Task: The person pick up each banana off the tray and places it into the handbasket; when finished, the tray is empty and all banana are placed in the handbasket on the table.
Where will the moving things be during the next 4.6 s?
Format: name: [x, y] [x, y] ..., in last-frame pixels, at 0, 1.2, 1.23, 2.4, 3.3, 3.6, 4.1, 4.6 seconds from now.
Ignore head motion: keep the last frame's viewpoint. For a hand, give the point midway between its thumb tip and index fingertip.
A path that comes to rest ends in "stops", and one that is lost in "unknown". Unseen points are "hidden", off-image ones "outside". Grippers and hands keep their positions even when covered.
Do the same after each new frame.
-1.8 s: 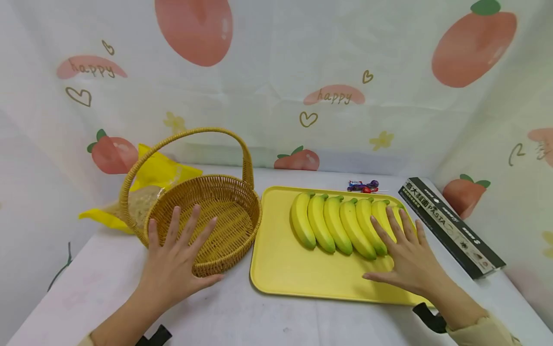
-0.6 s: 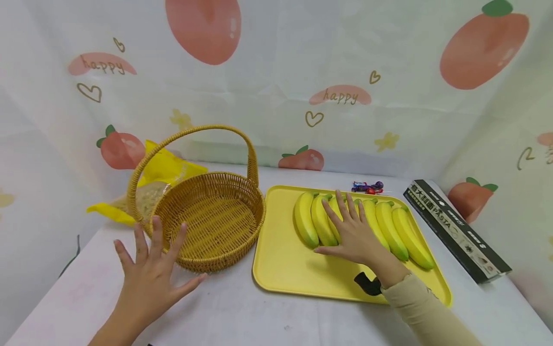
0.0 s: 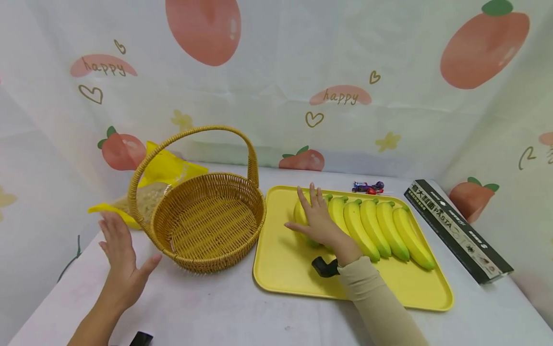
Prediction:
yellow banana: [301, 217] [292, 213] [292, 213] [292, 202] [250, 214] [226, 216] [195, 225] [185, 234]
left hand: [135, 231] [160, 249] stops
right hand: [290, 207] [289, 211] [289, 211] [290, 208] [250, 220] [224, 220] [191, 227] [178, 238]

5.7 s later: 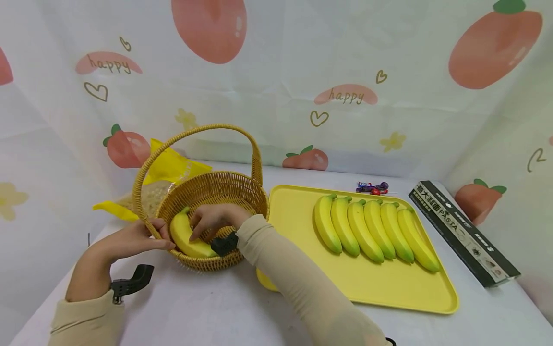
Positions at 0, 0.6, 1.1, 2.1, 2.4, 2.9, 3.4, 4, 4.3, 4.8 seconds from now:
yellow banana: [325, 225] [325, 225] [325, 225] [325, 225] [325, 225] [320, 221] [309, 219] [309, 216] [311, 215] [302, 214]
right hand: [185, 240] [197, 222] [235, 211] [312, 199] [316, 207] [311, 217] [309, 223] [310, 221] [311, 221] [306, 222]

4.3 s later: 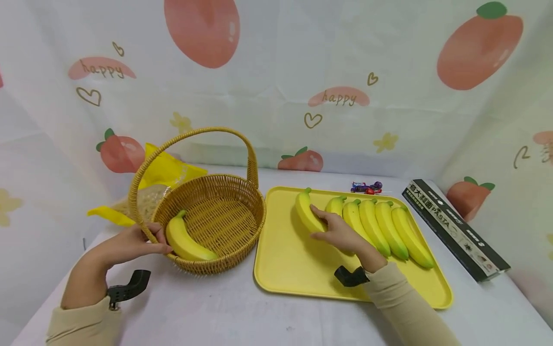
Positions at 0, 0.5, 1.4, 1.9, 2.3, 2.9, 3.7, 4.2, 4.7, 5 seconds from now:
yellow banana: [308, 214] [299, 213] [243, 214] [216, 218] [206, 219] [199, 231] stops
right hand: [308, 221] [303, 222] [245, 222] [214, 222] [202, 224] [204, 232] [202, 219] [230, 215] [273, 209] [296, 211]

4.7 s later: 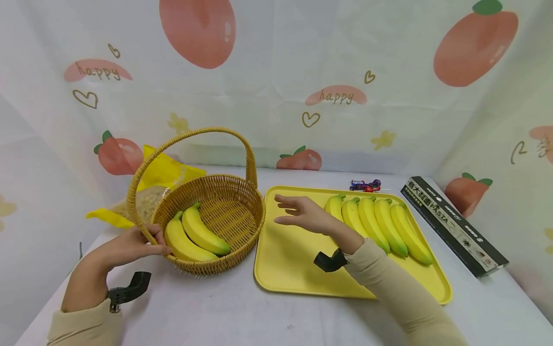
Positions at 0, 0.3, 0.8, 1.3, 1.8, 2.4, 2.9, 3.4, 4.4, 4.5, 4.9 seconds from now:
yellow banana: [334, 210] [334, 210] [334, 210] [328, 219] [325, 218] [323, 218] [321, 212] [308, 209] [239, 218] [233, 217] [222, 212]
right hand: [272, 209] [295, 210] [324, 212] [325, 221] [326, 222] [325, 222] [324, 220] [310, 216] [243, 222] [237, 221] [220, 213]

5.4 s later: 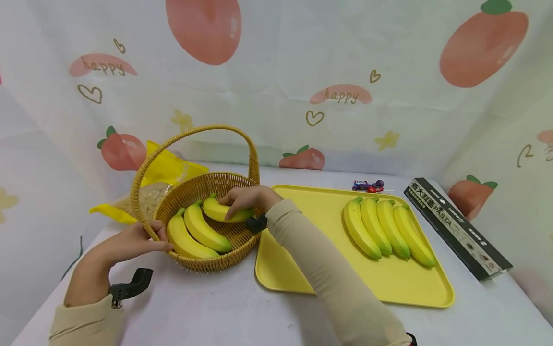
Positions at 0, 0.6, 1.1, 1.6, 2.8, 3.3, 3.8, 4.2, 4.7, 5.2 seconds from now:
yellow banana: [358, 230] [358, 230] [358, 230] [358, 230] [358, 230] [358, 230] [358, 230] [352, 228] [351, 227] [346, 226]
right hand: [216, 210] [222, 216] [210, 207] [227, 205] [336, 206] [351, 212] [350, 220] [347, 225] [351, 224] [346, 227]

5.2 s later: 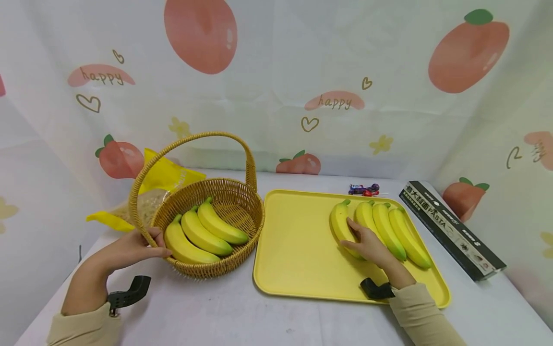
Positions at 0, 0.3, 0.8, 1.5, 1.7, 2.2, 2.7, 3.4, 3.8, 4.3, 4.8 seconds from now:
yellow banana: [341, 228] [338, 227] [337, 227] [324, 219] [317, 216] [291, 212] [257, 219] [210, 228] [190, 227] [181, 229] [177, 246]
right hand: [343, 230] [340, 233] [340, 231] [326, 223] [319, 220] [295, 218] [263, 224] [210, 228] [188, 228] [180, 236] [175, 243]

